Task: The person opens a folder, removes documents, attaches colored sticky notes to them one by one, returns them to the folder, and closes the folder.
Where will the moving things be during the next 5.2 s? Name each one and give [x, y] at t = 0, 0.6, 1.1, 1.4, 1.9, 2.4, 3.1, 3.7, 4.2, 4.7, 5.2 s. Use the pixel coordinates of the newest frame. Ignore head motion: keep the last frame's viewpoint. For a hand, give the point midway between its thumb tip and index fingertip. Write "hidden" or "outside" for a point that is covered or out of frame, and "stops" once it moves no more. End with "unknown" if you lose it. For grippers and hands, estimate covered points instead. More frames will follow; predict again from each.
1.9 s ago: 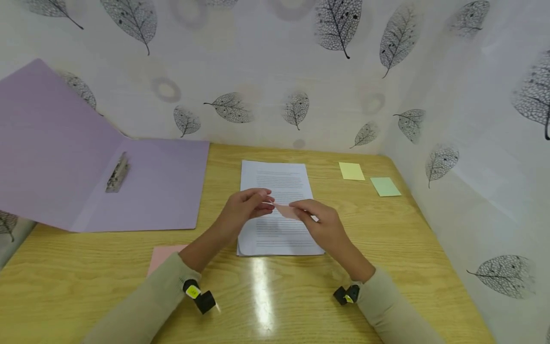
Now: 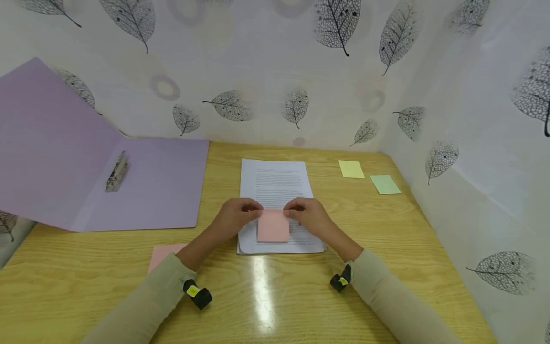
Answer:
left hand: [263, 212] [258, 221] [258, 220] [257, 218] [261, 214] [258, 214] [251, 214] stops
right hand: [283, 211] [280, 220] [278, 220] [278, 219] [273, 219] [285, 219] [289, 213] [349, 168] [350, 163] stops

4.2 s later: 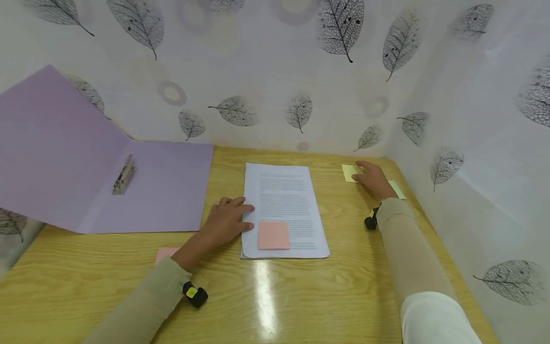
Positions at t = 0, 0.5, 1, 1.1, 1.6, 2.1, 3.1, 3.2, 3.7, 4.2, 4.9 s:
yellow sticky note pad: [352, 173] [350, 173] [347, 177] [343, 176] [314, 193] [292, 206] [284, 204] [283, 204] [279, 208] stops
left hand: [253, 216] [253, 216] [253, 216] [253, 216] [263, 200] [281, 204] [276, 201] [275, 198] [270, 192] stops
right hand: [354, 168] [353, 169] [353, 167] [350, 166] [320, 180] [297, 193] [284, 206] [285, 203] [287, 196] [284, 204] [286, 205]

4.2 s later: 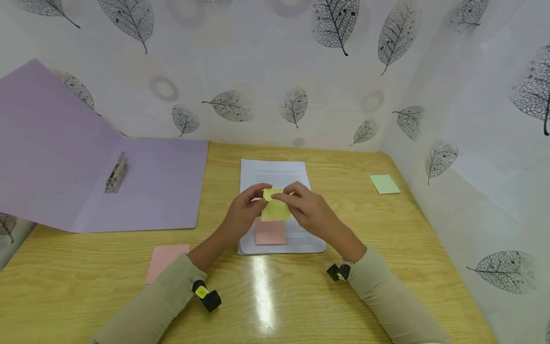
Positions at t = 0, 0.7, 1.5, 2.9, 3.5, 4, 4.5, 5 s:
yellow sticky note pad: [274, 206] [272, 206] [266, 198] [137, 243] [119, 262] stops
yellow sticky note: [276, 204] [276, 205] [294, 183] [296, 178] [296, 179] [295, 179] [296, 176] [290, 184]
left hand: [269, 193] [267, 193] [257, 184] [123, 227] [103, 246] [108, 234] [230, 193] [270, 176]
right hand: [279, 200] [282, 201] [304, 179] [308, 176] [306, 177] [306, 177] [307, 175] [298, 183]

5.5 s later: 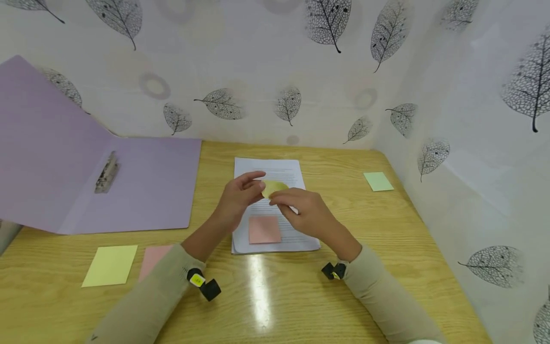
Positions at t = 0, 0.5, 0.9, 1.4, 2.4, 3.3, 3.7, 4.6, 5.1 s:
yellow sticky note: [275, 189] [281, 202] [282, 201] [292, 201] stops
left hand: [265, 179] [269, 186] [272, 185] [282, 188] [281, 190] [282, 189] [282, 189] [281, 192] [279, 214]
right hand: [275, 203] [287, 191] [291, 188] [299, 187] [299, 191] [294, 190] [299, 189] [301, 188] [302, 192]

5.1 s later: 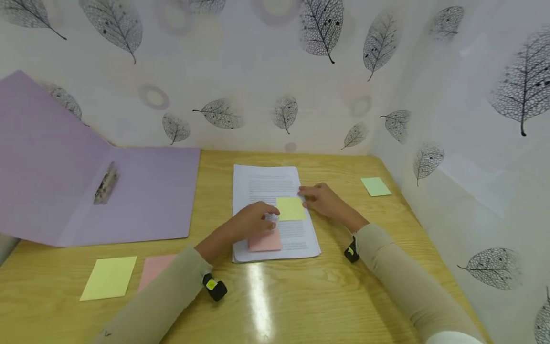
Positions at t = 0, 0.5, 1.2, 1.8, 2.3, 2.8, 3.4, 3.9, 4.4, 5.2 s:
printed white document page: [271, 201] [269, 209] [269, 205] [234, 180] [192, 166] [171, 177] [171, 184] stops
left hand: [278, 220] [273, 256] [266, 228] [209, 188] [152, 178] [119, 187] [121, 195] [215, 213] [236, 232] [236, 237]
right hand: [300, 198] [300, 201] [309, 198] [304, 217] [303, 219] unknown

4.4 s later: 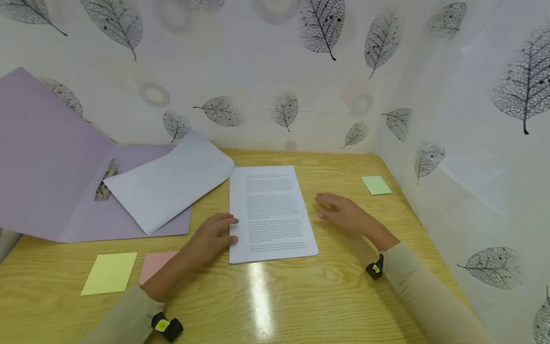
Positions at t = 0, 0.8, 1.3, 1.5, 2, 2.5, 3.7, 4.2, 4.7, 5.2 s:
green sticky note pad: [376, 185] [374, 184] [372, 185] [372, 186] [373, 191] [346, 183] [270, 205] stops
left hand: [236, 229] [236, 235] [236, 235] [236, 235] [236, 235] [240, 228] [266, 203] [262, 199] stops
right hand: [317, 205] [372, 179] [373, 180] [373, 180] [371, 182] [350, 171] [277, 196] [271, 207] [274, 201] [269, 203]

